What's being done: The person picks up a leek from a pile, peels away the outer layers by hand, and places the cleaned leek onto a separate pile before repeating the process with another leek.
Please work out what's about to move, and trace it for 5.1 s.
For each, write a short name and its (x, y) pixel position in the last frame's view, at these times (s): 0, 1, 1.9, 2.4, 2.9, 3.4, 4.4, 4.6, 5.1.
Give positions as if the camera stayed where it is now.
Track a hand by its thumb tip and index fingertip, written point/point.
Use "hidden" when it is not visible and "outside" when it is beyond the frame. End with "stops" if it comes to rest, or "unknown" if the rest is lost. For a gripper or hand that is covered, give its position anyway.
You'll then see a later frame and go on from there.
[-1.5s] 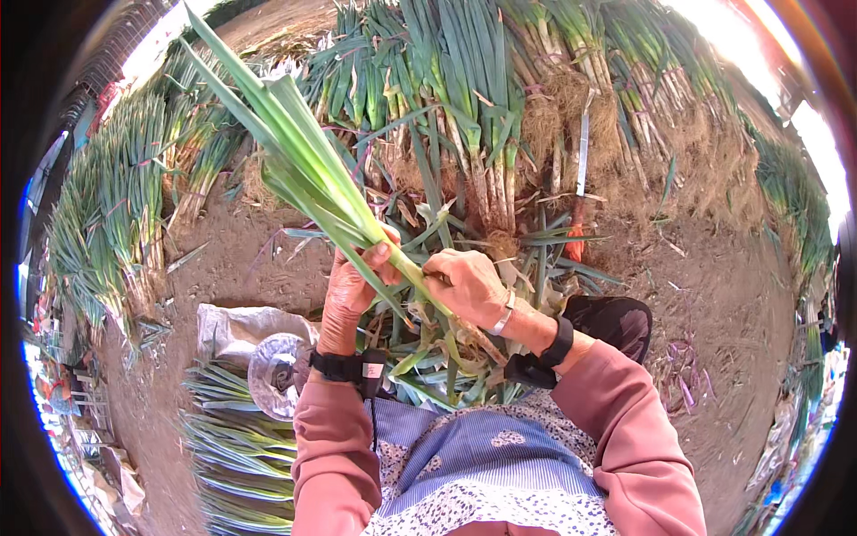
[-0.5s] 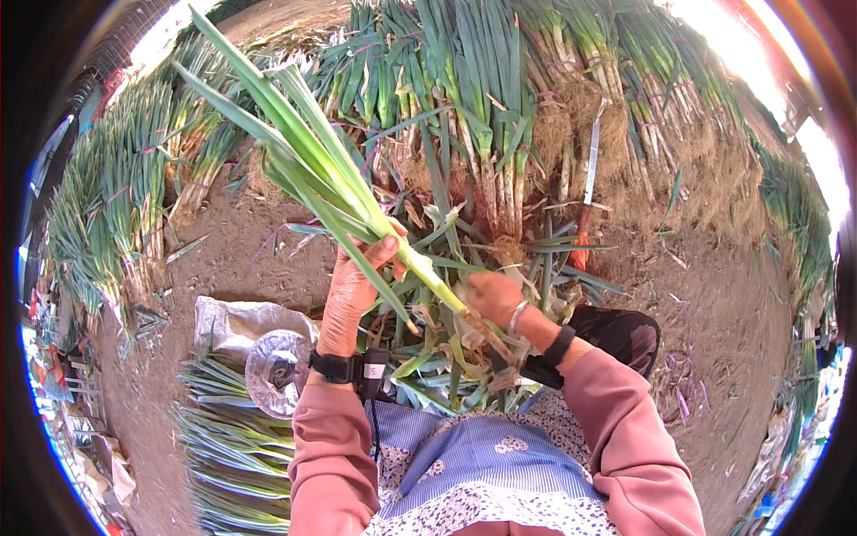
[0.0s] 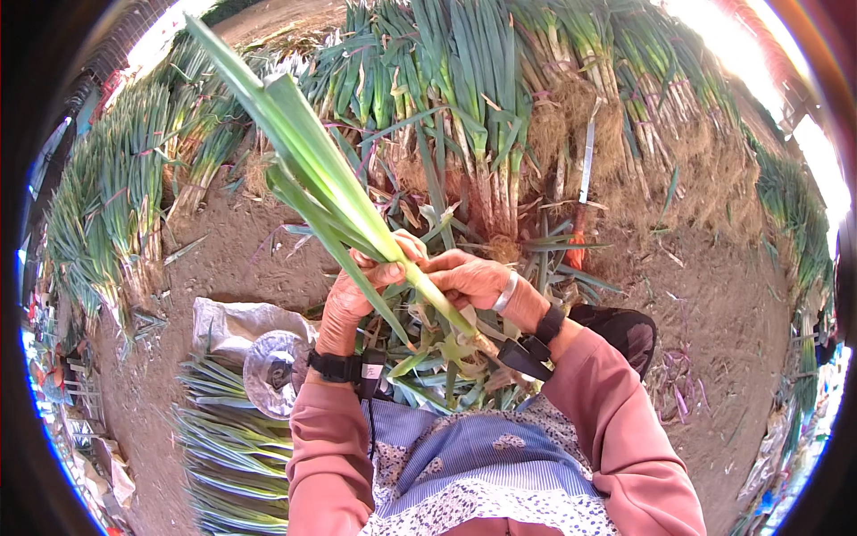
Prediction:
long slender leek: (386, 248) (370, 223) (366, 220) (353, 226) (351, 229) (294, 244) (304, 247) (302, 249) (295, 256)
left hand: (409, 272)/(417, 257) (384, 224)/(385, 224) (361, 214)/(379, 216) (355, 221)/(364, 214) (336, 217)/(353, 212) (264, 218)/(283, 234) (244, 231)/(298, 220) (242, 235)/(288, 225) (246, 240)/(280, 239)
right hand: (423, 278)/(418, 287) (427, 250)/(420, 250) (444, 279)/(448, 278) (419, 267)/(422, 255) (429, 250)/(428, 247) (575, 258)/(573, 258) (454, 274)/(453, 273) (471, 288)/(467, 282) (464, 289)/(464, 281)

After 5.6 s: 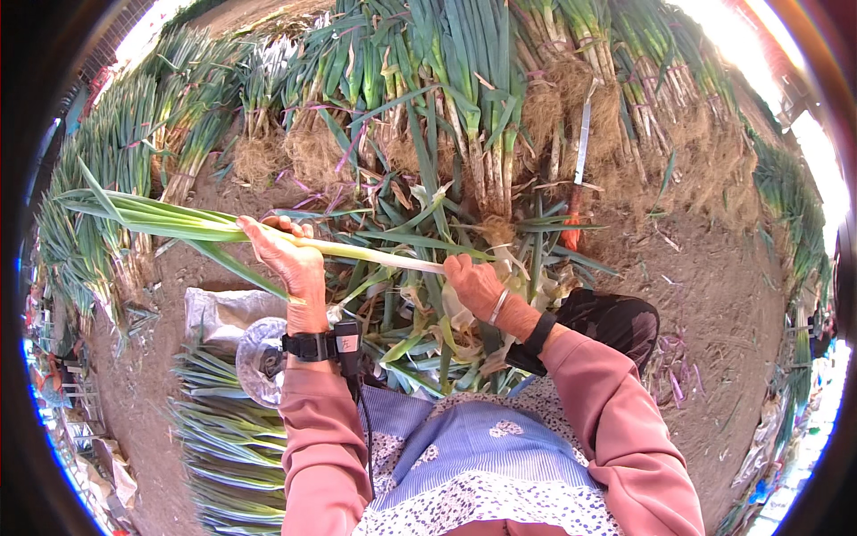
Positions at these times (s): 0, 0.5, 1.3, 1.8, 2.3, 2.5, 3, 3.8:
long slender leek: (288, 241) (297, 236) (293, 233) (282, 237) (268, 250) (269, 247) (274, 246) (288, 236)
left hand: (237, 221)/(274, 222) (235, 216)/(282, 208) (230, 218)/(284, 208) (219, 217)/(272, 210) (195, 243)/(237, 227) (200, 243)/(237, 229) (210, 233)/(248, 222) (223, 212)/(275, 213)
right hand: (456, 274)/(457, 268) (455, 279)/(461, 273) (435, 301)/(431, 302) (472, 307)/(478, 305) (449, 289)/(453, 265) (454, 280)/(458, 263) (456, 284)/(459, 276) (387, 286)/(381, 279)

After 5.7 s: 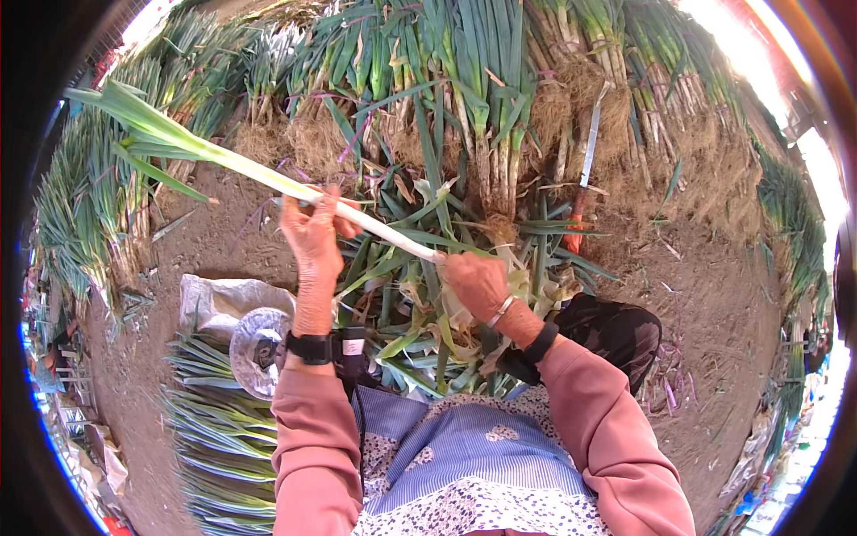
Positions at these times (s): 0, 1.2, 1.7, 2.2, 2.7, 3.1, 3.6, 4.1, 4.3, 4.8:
long slender leek: (248, 167) (271, 176) (274, 176) (278, 184) (277, 187) (284, 190) (301, 194) (159, 298) (171, 403) hidden
left hand: (333, 186)/(325, 190) (350, 194)/(344, 181) (361, 194)/(354, 182) (360, 200)/(353, 183) (359, 201)/(354, 184) (352, 210)/(353, 186) (402, 215)/(396, 200) (185, 277)/(191, 277) (206, 394)/(209, 404) (205, 314)/(203, 308)
right hand: (456, 274)/(465, 269) (445, 258)/(447, 257) (454, 261)/(450, 252) (461, 258)/(458, 253) (453, 259)/(455, 255) (482, 278)/(486, 273) (424, 234)/(431, 206) (521, 223)/(528, 234) (505, 234)/(513, 238) (507, 209)/(515, 201)

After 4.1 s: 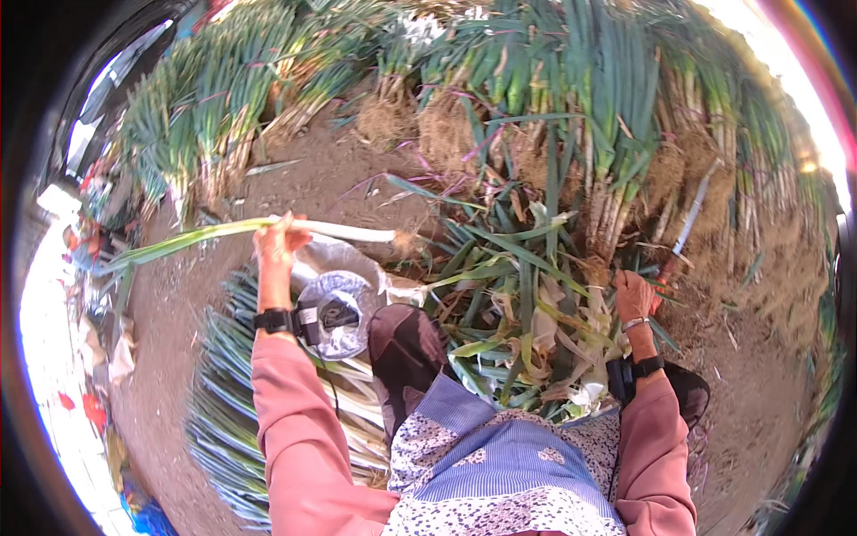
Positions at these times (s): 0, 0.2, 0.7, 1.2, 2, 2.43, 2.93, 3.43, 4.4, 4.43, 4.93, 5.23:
long slender leek: (254, 225) (221, 327) hidden hidden hidden hidden hidden hidden hidden hidden hidden hidden
thick leek with bushy roots: (603, 158) (603, 158) (603, 158) (607, 159) (610, 133) (543, 176) (512, 196) (510, 196) (486, 179) (487, 181) (489, 184) (479, 180)
left hand: (290, 216)/(296, 218) (261, 331)/(261, 342) (300, 258)/(298, 251) (536, 260)/(539, 263) (539, 243)/(543, 249) (525, 180)/(540, 189) (503, 203)/(518, 195) (504, 215)/(522, 198) (479, 191)/(495, 186) (474, 187)/(492, 186) (485, 197)/(497, 187) (485, 205)/(492, 195)
right hand: (621, 273)/(623, 285) (606, 279)/(610, 285) (611, 257)/(618, 251) (588, 243)/(596, 238) (579, 197)/(572, 209) (557, 323)/(554, 325) (561, 309)/(555, 306) (571, 304)/(560, 312) (588, 278)/(603, 260) (586, 277)/(602, 258) (576, 285)/(594, 272) (559, 300)/(572, 292)

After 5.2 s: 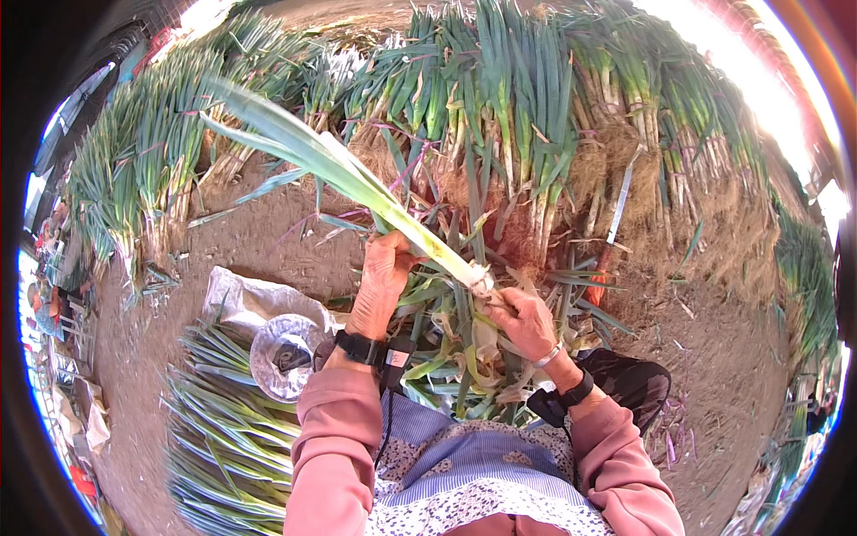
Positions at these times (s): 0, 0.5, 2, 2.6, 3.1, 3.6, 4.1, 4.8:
thick leek with bushy roots: (394, 214) (365, 214) (415, 221) (406, 210) (401, 215) (382, 219) (361, 215) (356, 201)
left hand: (404, 237)/(410, 226) (482, 279)/(479, 264) (415, 216)/(422, 208) (401, 215)/(406, 201) (395, 229)/(407, 209) (384, 216)/(393, 208) (453, 249)/(466, 240) (361, 205)/(382, 206)
right hand: (487, 314)/(499, 303) (469, 315)/(458, 335) (447, 246)/(451, 241) (470, 330)/(476, 318) (522, 290)/(534, 275) (489, 323)/(488, 330) (468, 327)/(460, 356) (440, 278)/(450, 255)

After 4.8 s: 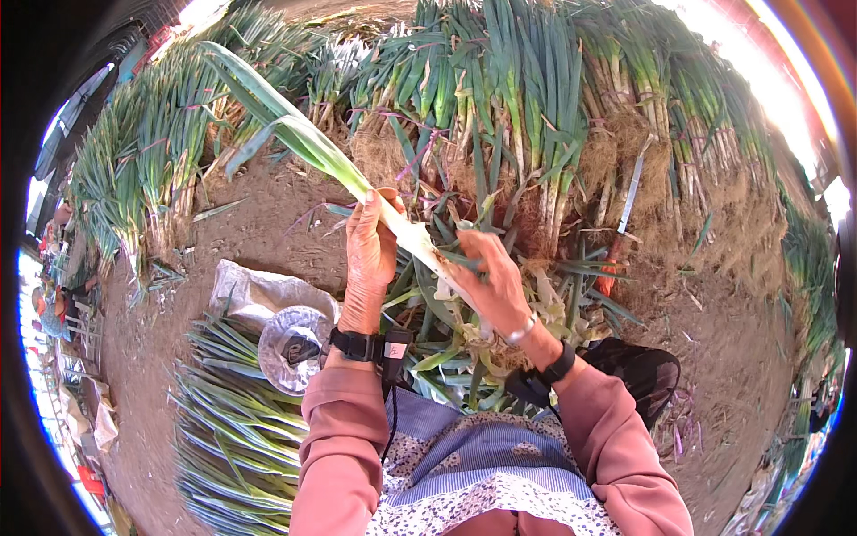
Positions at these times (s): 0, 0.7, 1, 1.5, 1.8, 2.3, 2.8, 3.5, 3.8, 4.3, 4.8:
thick leek with bushy roots: (364, 190) (333, 183) (326, 189) (347, 194) (350, 194) (373, 197) (372, 209) (331, 210) (365, 215) (234, 250) (285, 420)
left hand: (370, 194)/(392, 195) (334, 187)/(360, 185) (312, 183)/(349, 178) (325, 179)/(377, 173) (328, 184)/(373, 173) (397, 197)/(397, 208) (390, 208)/(389, 218) (368, 201)/(361, 212) (395, 208)/(388, 214) (257, 243)/(256, 253) (284, 428)/(272, 442)
right hand: (452, 269)/(462, 245) (524, 296)/(525, 290) (517, 306)/(518, 291) (440, 325)/(430, 317) (454, 327)/(454, 331) (486, 325)/(488, 339) (555, 429)/(555, 432) (470, 296)/(490, 250) (501, 326)/(502, 350) (615, 311)/(609, 343) (564, 331)/(565, 306)

